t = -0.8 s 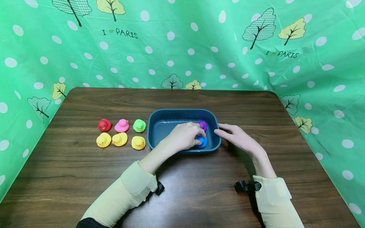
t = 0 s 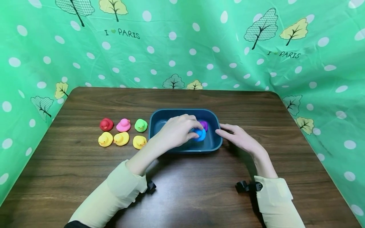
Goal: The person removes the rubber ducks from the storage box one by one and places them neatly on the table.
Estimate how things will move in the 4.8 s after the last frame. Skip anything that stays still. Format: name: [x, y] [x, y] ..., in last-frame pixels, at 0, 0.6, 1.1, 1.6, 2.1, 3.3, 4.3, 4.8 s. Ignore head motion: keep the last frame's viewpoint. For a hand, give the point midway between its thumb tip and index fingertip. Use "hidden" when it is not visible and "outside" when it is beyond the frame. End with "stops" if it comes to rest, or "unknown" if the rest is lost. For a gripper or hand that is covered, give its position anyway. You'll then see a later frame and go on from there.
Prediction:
blue rubber duck: [200, 134] [191, 128] [173, 119] [152, 112] [138, 107] [135, 113] stops
left hand: [207, 134] [197, 128] [179, 119] [155, 111] [141, 105] [139, 110] [144, 106] [170, 105]

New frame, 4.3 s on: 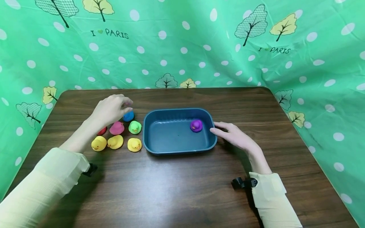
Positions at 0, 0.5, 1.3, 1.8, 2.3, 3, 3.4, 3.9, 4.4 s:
purple rubber duck: [196, 126] [196, 126] [196, 126] [198, 125] [198, 126] [197, 126] [196, 122] [179, 117] [155, 118]
left hand: [136, 107] [162, 105] [203, 117] [206, 123] [205, 125] [204, 125] [203, 122] [186, 118] [159, 120]

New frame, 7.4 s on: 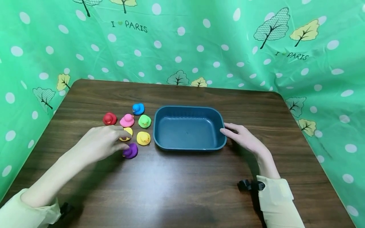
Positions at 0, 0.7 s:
left hand: [134, 146] [116, 119]

